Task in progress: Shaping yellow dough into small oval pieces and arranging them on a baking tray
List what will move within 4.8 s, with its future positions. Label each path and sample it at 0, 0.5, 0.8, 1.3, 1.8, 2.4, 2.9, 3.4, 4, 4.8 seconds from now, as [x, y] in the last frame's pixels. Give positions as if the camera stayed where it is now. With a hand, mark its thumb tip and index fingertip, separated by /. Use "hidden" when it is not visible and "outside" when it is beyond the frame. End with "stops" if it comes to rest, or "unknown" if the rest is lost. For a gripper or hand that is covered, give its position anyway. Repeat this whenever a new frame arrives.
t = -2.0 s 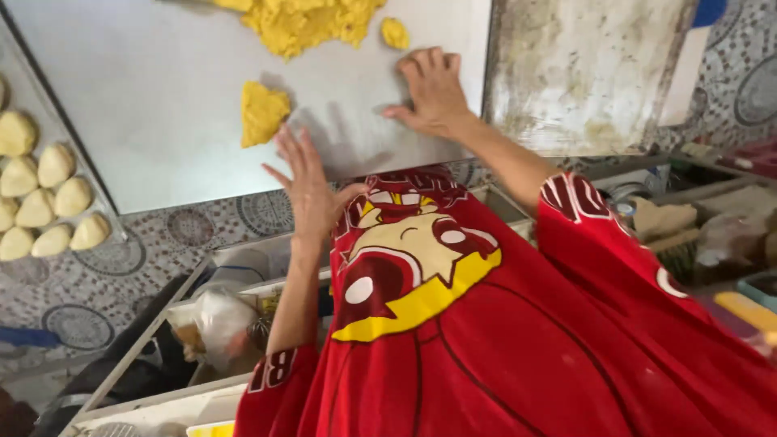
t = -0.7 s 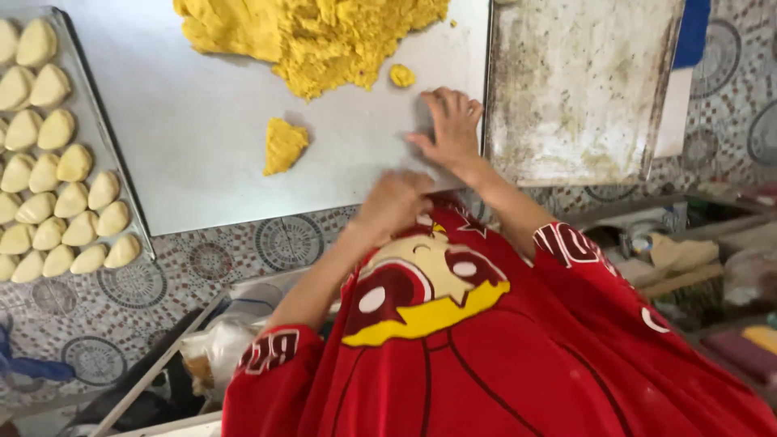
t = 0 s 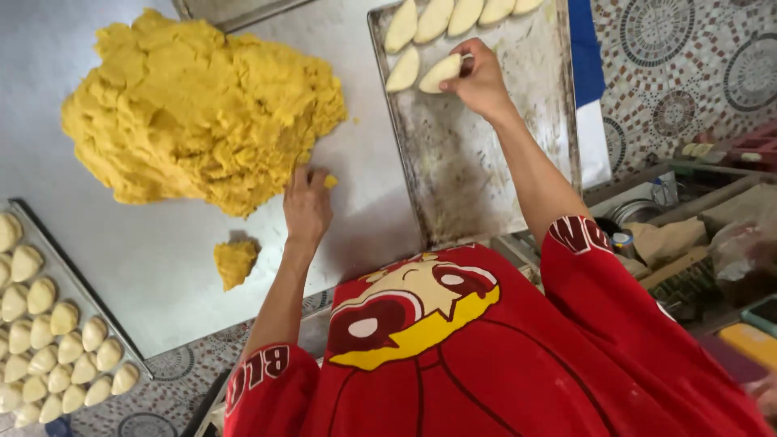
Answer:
small yellow dough piece: [328, 181] [376, 147] [390, 144] [411, 141] [422, 107] [349, 219] [352, 287] [355, 273] [350, 277] hidden
pale oval dough piece: hidden hidden hidden hidden outside [308, 223] [346, 293] [353, 284] [340, 288] [377, 224]
left hand: [319, 189]/[326, 172] [332, 178]/[313, 153] [188, 152]/[180, 131] outside outside [288, 222]/[306, 218] [361, 332]/[339, 274] [357, 310]/[339, 268] [317, 286]/[353, 267] [402, 240]/[370, 193]
right hand: [441, 85]/[452, 57] [348, 151]/[356, 151] [232, 144]/[216, 105] [397, 143]/[398, 124] [387, 109]/[399, 97] [335, 246]/[334, 210] [347, 311]/[344, 284] [359, 287]/[355, 264] [348, 309]/[346, 282] [358, 253]/[358, 234]

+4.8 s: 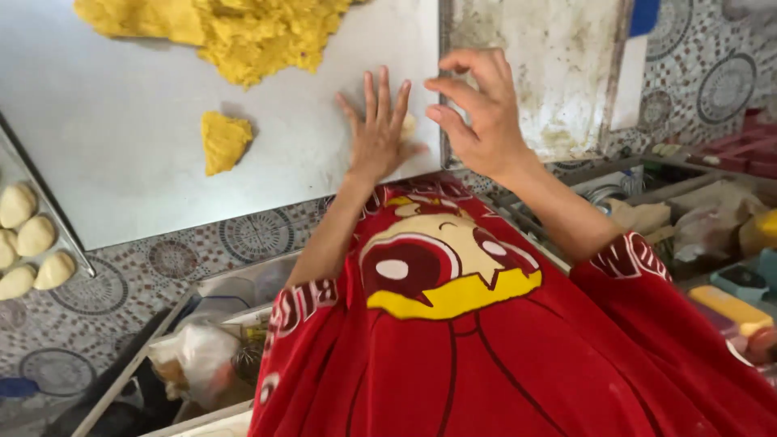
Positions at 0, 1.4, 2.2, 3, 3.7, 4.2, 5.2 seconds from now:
pale oval dough piece: [406, 124] [399, 133] outside hidden hidden hidden hidden
yellow dough chunk: [225, 141] [225, 141] [355, 67] [388, 127] [362, 126] [366, 72] [383, 153]
left hand: [428, 149]/[408, 81] [235, 162]/[198, 139] [455, 50]/outside [390, 154]/[386, 113] [290, 190]/[290, 175] [259, 204]/[261, 190] [383, 191]/[367, 138]
right hand: [425, 104]/[427, 83] [387, 135]/[383, 82] outside [361, 142]/[375, 107] [339, 120]/[360, 114] [359, 30]/outside [389, 169]/[385, 127]

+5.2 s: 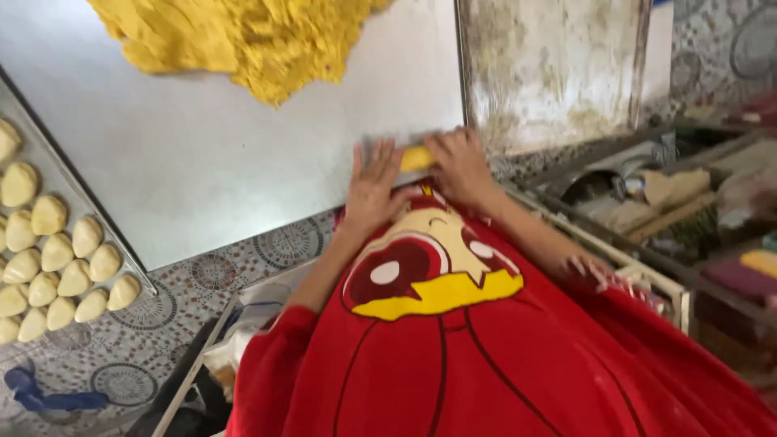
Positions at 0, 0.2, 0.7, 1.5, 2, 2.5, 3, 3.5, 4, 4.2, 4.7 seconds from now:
yellow dough chunk: [416, 158] [428, 152] [393, 112] [361, 96] stops
small yellow dough piece: hidden hidden hidden [544, 8] outside [431, 90] [418, 176] [463, 149] [477, 152] hidden hidden
pale oval dough piece: hidden hidden hidden hidden outside [374, 102] [411, 161] [465, 130] [483, 138] [498, 169] [455, 135]
left hand: [423, 194]/[404, 146] [424, 168]/[424, 135] [409, 110]/[397, 84] outside outside [370, 92]/[376, 100] [420, 186]/[411, 155] [455, 138]/[456, 116] [454, 112]/[491, 117] [519, 146]/[533, 143] [474, 134]/[476, 104]
right hand: [424, 172]/[419, 133] [421, 170]/[419, 141] [391, 114]/[385, 89] [532, 8]/outside outside [418, 114]/[424, 69] [414, 181]/[405, 146] [462, 148]/[465, 118] [478, 175]/[494, 141] [508, 163]/[516, 155] [523, 126]/[526, 116]

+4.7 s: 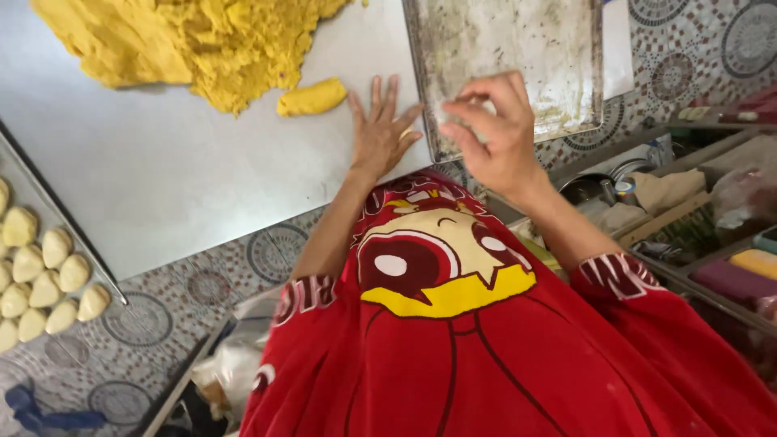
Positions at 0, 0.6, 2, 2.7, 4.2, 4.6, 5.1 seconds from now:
yellow dough chunk: [312, 98] [312, 98] [342, 103] [358, 95] [330, 72] stops
pale oval dough piece: [404, 135] hidden outside hidden outside stops
small yellow dough piece: hidden hidden hidden hidden outside [308, 112] [344, 144]
pale oval dough piece: hidden hidden hidden hidden outside [295, 99] [341, 128]
left hand: [422, 133]/[424, 103] [373, 190]/[354, 167] [390, 98]/[378, 52] [366, 111]/[348, 75] outside [295, 110]/[308, 105] [331, 134]/[325, 118]
right hand: [441, 119]/[447, 110] [326, 138]/[349, 102] outside [345, 107]/[341, 64] outside [305, 132]/[298, 88] [340, 161]/[339, 113]

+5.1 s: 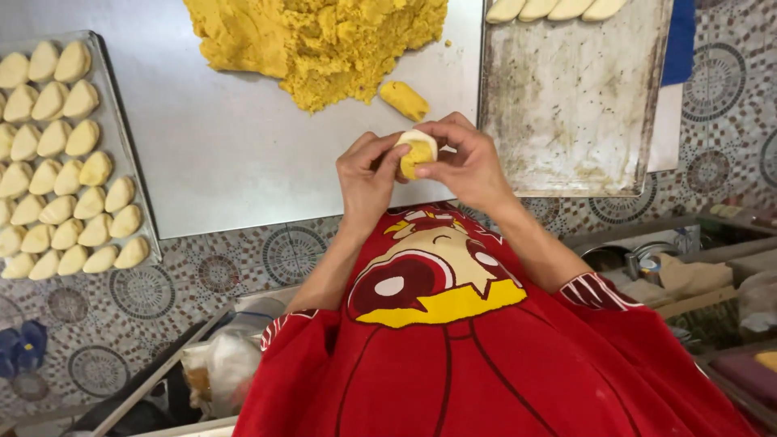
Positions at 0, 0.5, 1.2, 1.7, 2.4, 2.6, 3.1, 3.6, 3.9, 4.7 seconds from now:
yellow dough chunk: [404, 100] [404, 100] [404, 100] [404, 100] [404, 100] [404, 100] [415, 107] [416, 137] [416, 152] [419, 94]
small yellow dough piece: [415, 158] [436, 156] hidden hidden hidden hidden hidden hidden hidden hidden
pale oval dough piece: [416, 143] [438, 150] hidden hidden [372, 178] [399, 164] [473, 127] [632, 5] [635, 1] outside
left hand: [407, 147]/[405, 132] [472, 186]/[434, 110] [421, 166]/[421, 145] [322, 231]/[257, 188] [392, 258]/[375, 218] [375, 247]/[357, 220] [410, 99]/[421, 92] [468, 82]/[458, 38] [406, 156]/[422, 131] [443, 77]/[440, 50]
right hand: [409, 171]/[416, 132] [448, 152]/[449, 133] [385, 200]/[395, 185] [322, 181]/[329, 137] [375, 182]/[378, 172] [325, 175]/[332, 129] [475, 136]/[477, 115] [627, 8]/outside [589, 16]/outside [511, 71]/[515, 49]

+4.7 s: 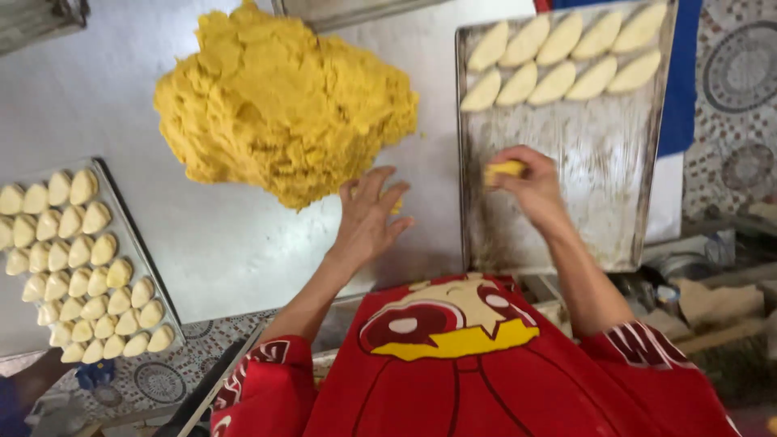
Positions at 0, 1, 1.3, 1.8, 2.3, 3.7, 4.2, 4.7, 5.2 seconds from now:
yellow dough chunk: [396, 205] [378, 187] stops
small yellow dough piece: [504, 171] [489, 121] [387, 270] [378, 273] [402, 301] hidden hidden hidden hidden
pale oval dough piece: hidden [424, 85] [350, 256] [349, 269] [395, 286] [427, 360] [409, 299] [399, 263] [393, 274]
left hand: [411, 212]/[406, 185] [404, 96]/[395, 74] [373, 267]/[357, 230] [345, 260]/[350, 266] [407, 306]/[398, 283] [463, 366]/[461, 334] [378, 308]/[316, 261] [406, 334]/[383, 285] [348, 290]/[347, 279]
right hand: [483, 183]/[487, 162] [446, 129]/[461, 81] [351, 270]/[352, 261] [357, 283]/[360, 269] [398, 311]/[393, 287] [428, 365]/[432, 360] [340, 269]/[349, 225] [418, 261]/[413, 265] [384, 261]/[391, 228]

